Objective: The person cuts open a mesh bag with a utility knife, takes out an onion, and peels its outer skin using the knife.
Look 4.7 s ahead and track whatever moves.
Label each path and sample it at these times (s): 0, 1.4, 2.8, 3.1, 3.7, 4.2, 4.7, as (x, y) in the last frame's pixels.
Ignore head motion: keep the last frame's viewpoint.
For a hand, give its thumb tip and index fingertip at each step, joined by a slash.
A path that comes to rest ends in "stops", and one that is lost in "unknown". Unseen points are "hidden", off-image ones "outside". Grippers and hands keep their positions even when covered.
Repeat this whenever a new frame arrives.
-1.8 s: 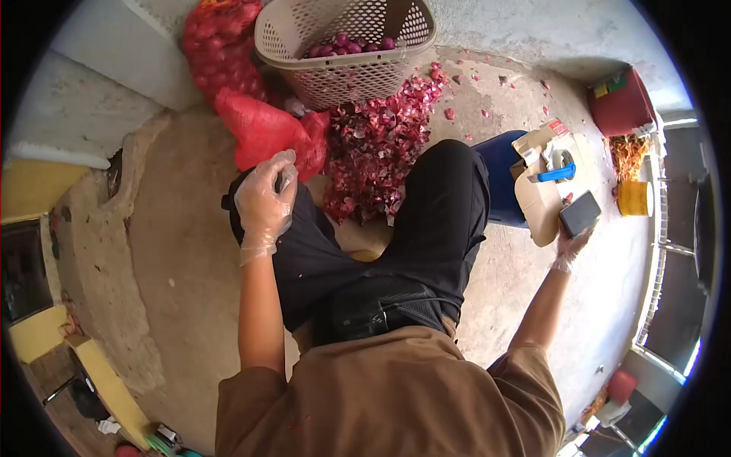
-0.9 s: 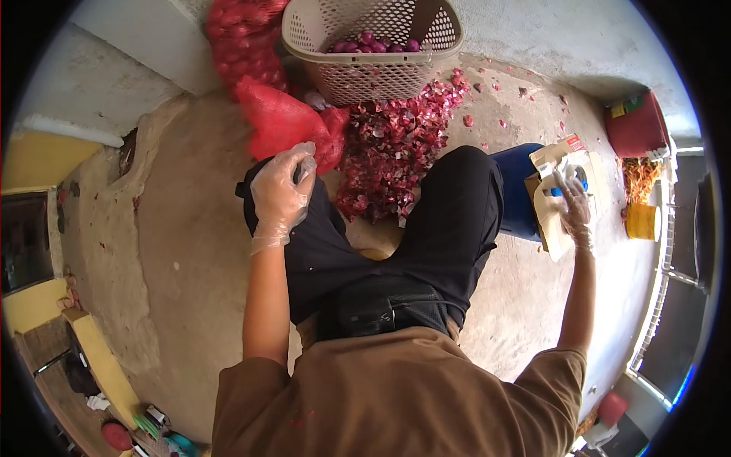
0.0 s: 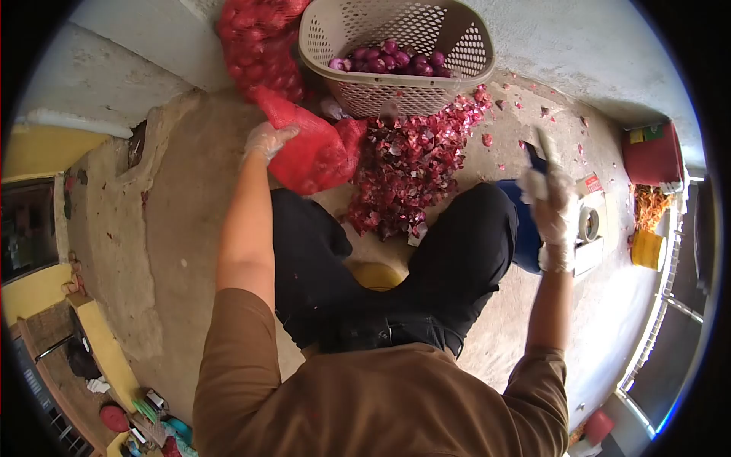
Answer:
blue-handled knife: (539, 163) (367, 146) (312, 219) (312, 226) (306, 245) (309, 253) (328, 201)
nearly empty red mesh bag: (313, 149) (326, 157) (315, 203) (312, 201) (313, 200) (315, 200) (321, 188)
left hand: (294, 127)/(288, 116) (357, 194)/(360, 198) (325, 222)/(329, 217) (318, 219)/(321, 213) (328, 218)/(330, 210) (335, 213)/(337, 205) (337, 201)/(338, 192)
right hand: (527, 172)/(540, 133) (365, 163)/(366, 143) (294, 248)/(264, 213) (291, 256)/(260, 219) (291, 263)/(261, 227) (296, 266)/(268, 235) (312, 220)/(291, 192)

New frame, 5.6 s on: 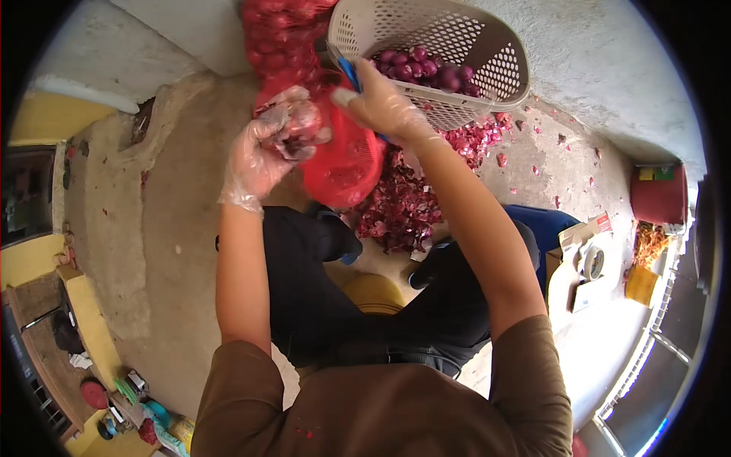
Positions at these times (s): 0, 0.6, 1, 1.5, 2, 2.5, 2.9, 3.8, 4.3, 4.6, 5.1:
blue-handled knife: (349, 74) (456, 118) (471, 127) (448, 135) (444, 138) (441, 134) (457, 132) (465, 133) (449, 148) (465, 148) (456, 144)
nearly empty red mesh bag: (339, 154) (365, 115) stops
red onion: (297, 126) (410, 124) (425, 126) (431, 125) (426, 127) (418, 133) (428, 136) (413, 133) (418, 129) (417, 119) (427, 126)
left hand: (281, 116)/(304, 98) (393, 105)/(413, 103) (407, 109)/(426, 107) (412, 102)/(443, 106) (408, 103)/(439, 108) (406, 104)/(428, 105) (412, 102)/(432, 109) (404, 126)/(425, 112) (418, 125)/(426, 114) (441, 142)/(427, 107) (442, 148)/(431, 103)
right hand: (341, 90)/(343, 66) (455, 135)/(462, 99) (471, 137)/(464, 115) (451, 145)/(465, 102) (444, 145)/(453, 102) (436, 146)/(435, 109) (459, 137)/(450, 108) (460, 141)/(470, 111) (446, 155)/(473, 108) (460, 155)/(485, 111) (455, 154)/(459, 117)

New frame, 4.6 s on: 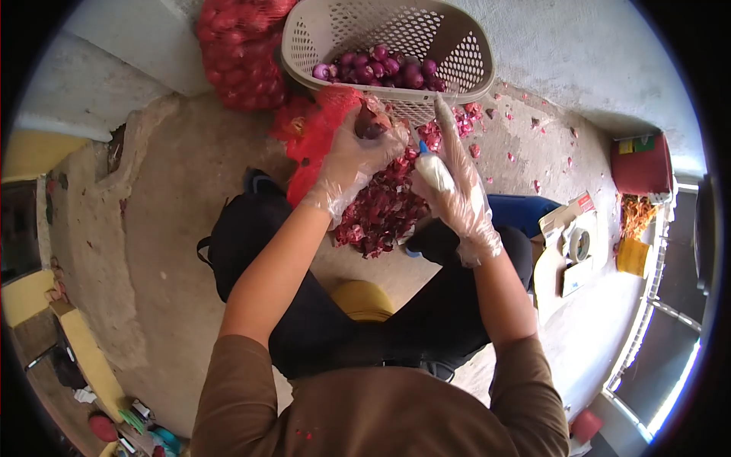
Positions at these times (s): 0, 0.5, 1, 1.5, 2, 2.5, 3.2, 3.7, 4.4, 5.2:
blue-handled knife: (423, 147) (414, 145) (404, 145) (406, 150) (403, 153) (396, 154) (403, 150) (415, 145) (408, 148) (409, 147)
red onion: (372, 123) (382, 129) (378, 132) (380, 147) (374, 138) (370, 139) (372, 152) (371, 135) (376, 137) (367, 123)
left hand: (400, 144)/(383, 108) (399, 150)/(385, 105) (391, 150)/(382, 112) (347, 118)/(376, 121) (350, 118)/(380, 114) (360, 136)/(374, 122) (350, 118)/(371, 123) (364, 127)/(381, 114) (392, 154)/(382, 102) (392, 148)/(373, 96)
right hand: (417, 157)/(443, 106) (413, 155)/(416, 116) (399, 160)/(401, 118) (400, 159)/(398, 120) (398, 166)/(413, 113) (390, 168)/(393, 121) (393, 161)/(389, 126) (408, 158)/(409, 122) (403, 160)/(405, 116) (402, 159)/(411, 111)

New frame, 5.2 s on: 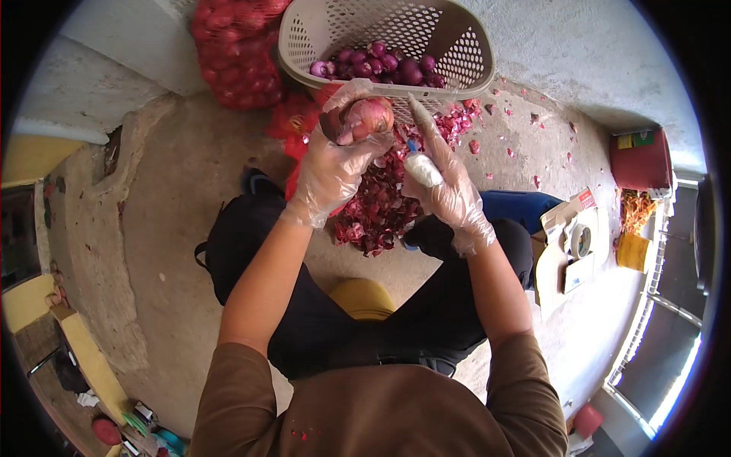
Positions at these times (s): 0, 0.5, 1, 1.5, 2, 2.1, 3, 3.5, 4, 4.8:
blue-handled knife: (411, 145) (406, 138) (418, 131) (402, 145) (401, 145) (406, 141) (394, 153) (415, 135) (398, 148) (406, 142)
red onion: (368, 121) (372, 126) (375, 124) (368, 137) (375, 144) (377, 140) (371, 135) (382, 137) (372, 139) (376, 136)
left hand: (393, 146)/(373, 93) (392, 149)/(374, 99) (376, 130)/(375, 97) (370, 130)/(375, 105) (367, 129)/(379, 111) (365, 122)/(382, 107) (365, 124)/(383, 120) (362, 115)/(384, 107) (358, 118)/(375, 104) (361, 117)/(383, 109)
right hand: (404, 157)/(412, 108) (404, 154)/(401, 115) (415, 142)/(411, 108) (401, 155)/(413, 115) (400, 155)/(393, 123) (408, 150)/(397, 123) (392, 167)/(404, 110) (416, 141)/(412, 112) (396, 163)/(398, 112) (404, 158)/(397, 122)

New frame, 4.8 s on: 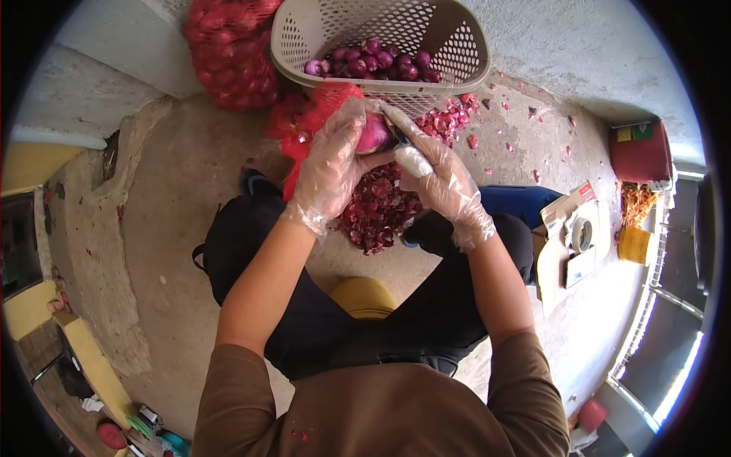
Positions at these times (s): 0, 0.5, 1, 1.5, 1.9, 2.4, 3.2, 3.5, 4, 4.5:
blue-handled knife: (400, 137) (420, 130) (398, 153) (396, 157) (399, 156) (399, 164) (404, 152) (400, 151) (416, 140) (397, 150)
left hand: (353, 113)/(377, 105) (342, 106)/(363, 96) (354, 114)/(371, 100) (368, 116)/(370, 102) (348, 108)/(371, 111) (343, 106)/(379, 118) (347, 109)/(359, 103) (359, 112)/(361, 106) (352, 112)/(360, 102) (362, 109)/(360, 104)
right hand: (398, 154)/(391, 117) (413, 141)/(414, 102) (398, 170)/(402, 116) (399, 170)/(395, 124) (404, 170)/(391, 128) (404, 181)/(389, 128) (405, 171)/(395, 121) (402, 171)/(389, 125) (412, 156)/(408, 106) (399, 171)/(389, 122)

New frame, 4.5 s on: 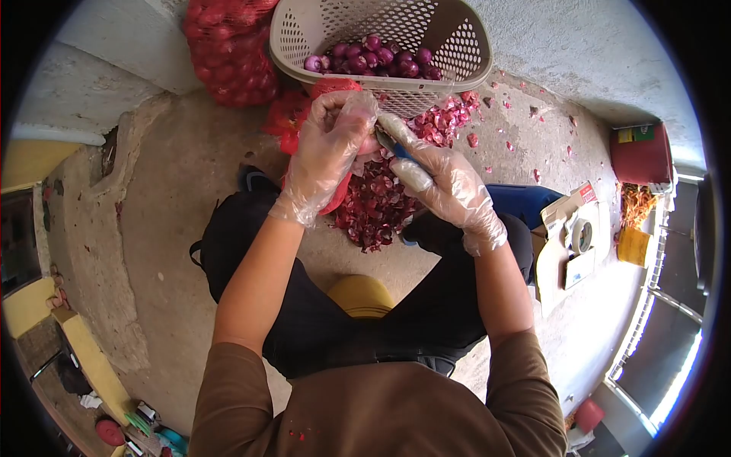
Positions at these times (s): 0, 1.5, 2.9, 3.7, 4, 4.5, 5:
blue-handled knife: (396, 149) (413, 132) (429, 124) (420, 136) (410, 147) (413, 137) (417, 142)
left hand: (360, 106)/(359, 101) (357, 111)/(372, 100) (379, 160)/(379, 97) (379, 147)/(366, 82) (394, 158)/(382, 95) (391, 160)/(379, 103) (393, 151)/(374, 91)
right hand: (398, 170)/(388, 120) (411, 151)/(403, 104) (428, 134)/(421, 100) (419, 147)/(423, 100) (410, 161)/(406, 115) (415, 145)/(406, 112) (417, 156)/(408, 114)

